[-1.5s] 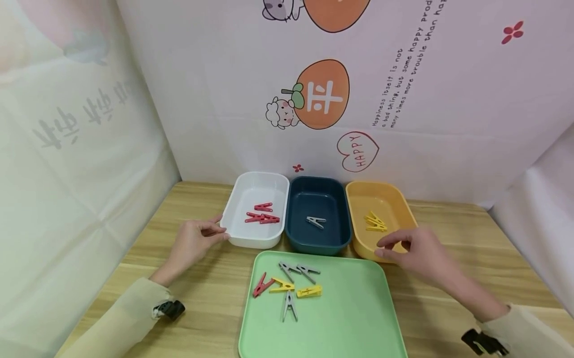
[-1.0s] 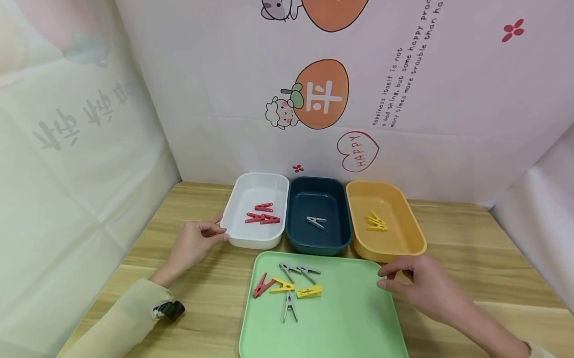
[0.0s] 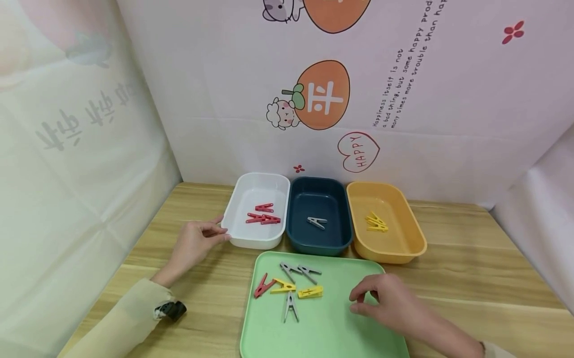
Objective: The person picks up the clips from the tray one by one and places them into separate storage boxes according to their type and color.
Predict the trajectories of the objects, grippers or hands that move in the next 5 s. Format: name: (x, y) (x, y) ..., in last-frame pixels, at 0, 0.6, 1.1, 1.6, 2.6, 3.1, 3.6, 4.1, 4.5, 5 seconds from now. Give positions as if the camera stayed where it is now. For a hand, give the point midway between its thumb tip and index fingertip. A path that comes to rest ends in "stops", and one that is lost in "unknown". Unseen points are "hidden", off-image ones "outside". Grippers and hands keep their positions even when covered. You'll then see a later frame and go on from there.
yellow clothespin: (310, 292) (310, 292) (311, 294) (313, 301) (318, 303) (325, 302) (329, 302) (333, 303) (336, 302) (338, 291)
right hand: (355, 307) (328, 294) (325, 295) (325, 299) (332, 303) (338, 304) (344, 307) (349, 309) (351, 306) (353, 294)

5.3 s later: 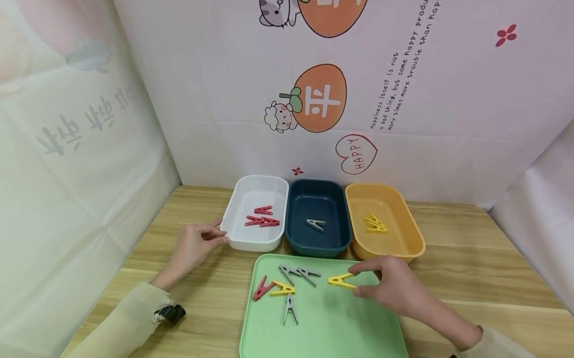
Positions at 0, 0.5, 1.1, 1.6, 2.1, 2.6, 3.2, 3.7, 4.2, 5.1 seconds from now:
yellow clothespin: (339, 280) (352, 254) (376, 229) (381, 222) (378, 223) (376, 225) (373, 235) stops
right hand: (355, 283) (368, 257) (391, 234) (395, 225) (392, 226) (390, 228) (390, 232) (388, 239) (378, 280) (340, 293)

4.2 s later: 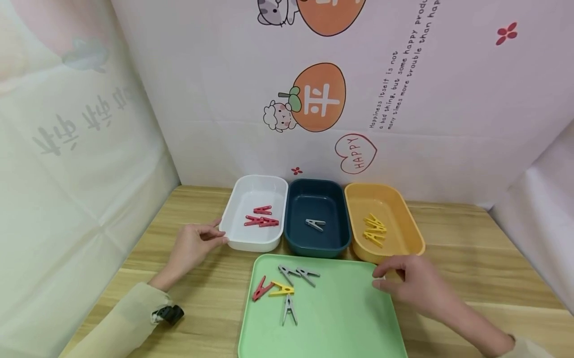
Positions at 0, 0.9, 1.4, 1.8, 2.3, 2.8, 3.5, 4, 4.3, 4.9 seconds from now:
gray clothespin: (305, 274) (305, 274) (305, 274) (306, 274) (307, 277) (308, 278) (308, 277) (313, 281) (316, 283) (326, 286)
right hand: (378, 280) (340, 294) (316, 284) (314, 284) (317, 287) (314, 288) (313, 286) (325, 286) (329, 290) (341, 292)

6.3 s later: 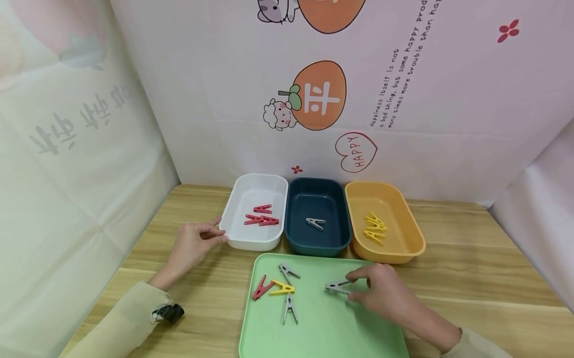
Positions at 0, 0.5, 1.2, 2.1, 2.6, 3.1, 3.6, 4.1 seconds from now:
gray clothespin: (335, 287) (334, 274) (333, 236) (322, 210) (318, 206) (314, 204) (313, 204) (313, 215)
right hand: (351, 289) (350, 277) (350, 242) (339, 213) (334, 208) (329, 206) stops

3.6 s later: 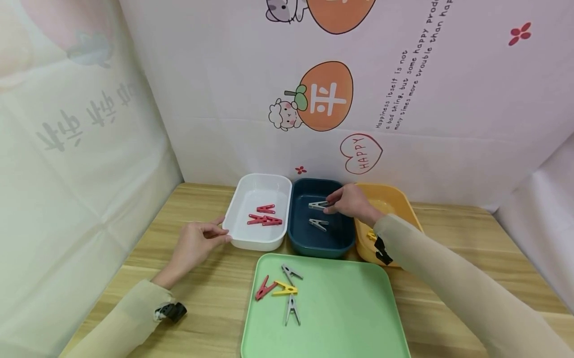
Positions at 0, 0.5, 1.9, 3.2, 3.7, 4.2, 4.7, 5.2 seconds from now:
gray clothespin: (317, 205) (317, 217) stops
gray clothespin: (292, 308) (292, 308) (292, 308) (292, 308) (294, 311) (311, 313) (328, 310) (342, 305)
right hand: (331, 206) (332, 206) (342, 282) (304, 304) (299, 310) (321, 314) (338, 312) (350, 309)

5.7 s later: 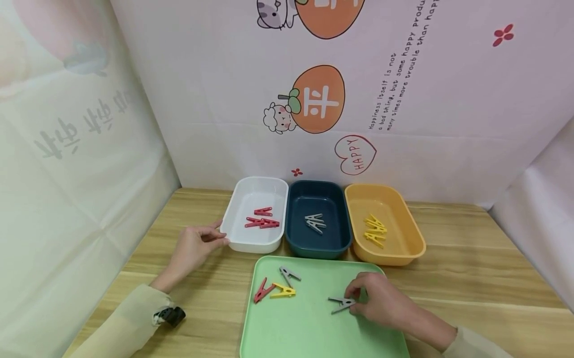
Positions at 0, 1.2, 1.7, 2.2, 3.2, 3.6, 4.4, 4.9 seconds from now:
gray clothespin: (343, 303) (346, 303) (345, 296) (344, 289) (338, 254) (331, 234) (321, 210) (317, 206)
right hand: (353, 308) (356, 307) (354, 300) (354, 292) (348, 257) (343, 237) (333, 213) (328, 208)

